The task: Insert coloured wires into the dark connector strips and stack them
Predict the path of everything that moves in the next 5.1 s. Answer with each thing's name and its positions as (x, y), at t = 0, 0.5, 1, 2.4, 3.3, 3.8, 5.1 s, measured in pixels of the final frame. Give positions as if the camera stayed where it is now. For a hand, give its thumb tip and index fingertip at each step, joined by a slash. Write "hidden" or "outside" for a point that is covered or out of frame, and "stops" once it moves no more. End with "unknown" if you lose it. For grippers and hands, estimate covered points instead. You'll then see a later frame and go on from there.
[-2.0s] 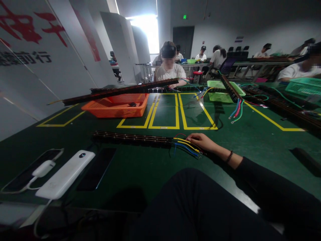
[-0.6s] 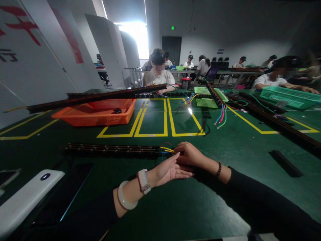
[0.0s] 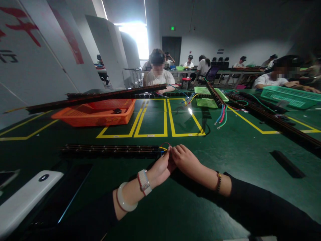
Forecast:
left hand: (172, 150)/(174, 150) (173, 149)/(176, 150) (172, 150)/(176, 151) (171, 148)/(178, 149) (171, 148)/(175, 151) (179, 154)/(180, 161) (171, 147)/(180, 151)
right hand: (174, 157)/(170, 154) (177, 157)/(180, 155) (179, 160)/(182, 160) (182, 155)/(186, 159) (181, 166)/(177, 160) (181, 154)/(177, 152) (170, 150)/(175, 154)

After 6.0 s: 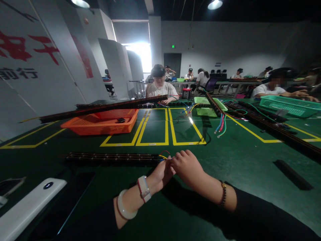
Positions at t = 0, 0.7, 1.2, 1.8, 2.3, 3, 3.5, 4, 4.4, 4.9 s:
left hand: (172, 158)/(173, 160) (170, 153)/(175, 160) (171, 155)/(177, 160) (171, 156)/(177, 158) (170, 156)/(175, 161) (172, 156)/(175, 161) (176, 160)/(183, 179) (175, 157)/(178, 178) (177, 157)/(178, 178) (175, 158)/(180, 172)
right hand: (176, 164)/(174, 162) (174, 159)/(180, 161) (177, 152)/(181, 154) (176, 162)/(182, 163) (178, 156)/(183, 157) (180, 167)/(172, 163) (181, 164)/(179, 165) (175, 153)/(176, 152) (173, 162)/(173, 164) (173, 161)/(175, 166)

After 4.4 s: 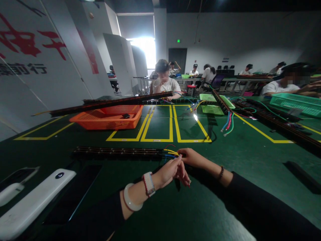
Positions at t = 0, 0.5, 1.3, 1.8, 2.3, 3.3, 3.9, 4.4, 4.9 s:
left hand: (182, 154)/(184, 174) (180, 154)/(186, 169) (176, 153)/(180, 156) (176, 155)/(177, 158) (177, 156)/(179, 158) (177, 153)/(181, 154) (177, 153)/(181, 156) stops
right hand: (177, 159)/(178, 160) (178, 158)/(179, 162) (178, 158)/(178, 158) (178, 163)/(177, 161) (181, 162)/(180, 162) (182, 152)/(182, 152) (180, 151)/(185, 152) (182, 160)/(186, 161) (184, 153)/(186, 153)

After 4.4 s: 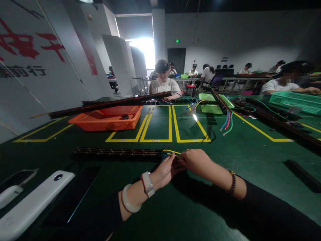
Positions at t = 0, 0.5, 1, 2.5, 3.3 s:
short dark connector strip with yellow and blue wires: (122, 153) (122, 153) (122, 154) (120, 154) (115, 154)
left hand: (175, 153)/(179, 157) (175, 154)/(180, 157) (177, 155)/(179, 158) (190, 175)/(185, 191) (188, 184)/(188, 192)
right hand: (181, 160)/(185, 161) (183, 153)/(185, 153) (178, 163)/(178, 159) (173, 152)/(171, 141) (152, 159)/(157, 151)

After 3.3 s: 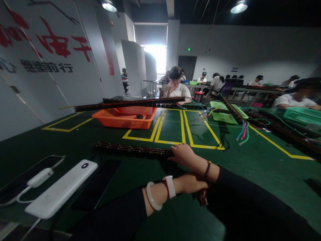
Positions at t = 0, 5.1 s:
short dark connector strip with yellow and blue wires: (136, 150) (227, 110)
right hand: (169, 159)/(173, 152) (150, 116)/(155, 110)

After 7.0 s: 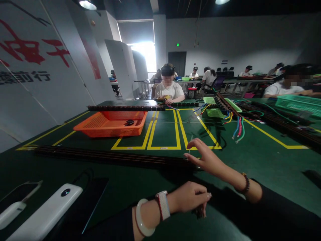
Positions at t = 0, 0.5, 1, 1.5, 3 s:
long dark connector strip with coloured wires and white cable tie: (113, 157) (120, 158) (109, 158) stops
left hand: (213, 195)/(205, 207) (213, 190)/(206, 201) (208, 181)/(207, 197) (192, 165)/(199, 168) (188, 162)/(196, 167)
right hand: (186, 156)/(187, 150) (207, 171)/(209, 173) (187, 171)/(190, 171) (189, 168)/(190, 171) (194, 158)/(193, 159)

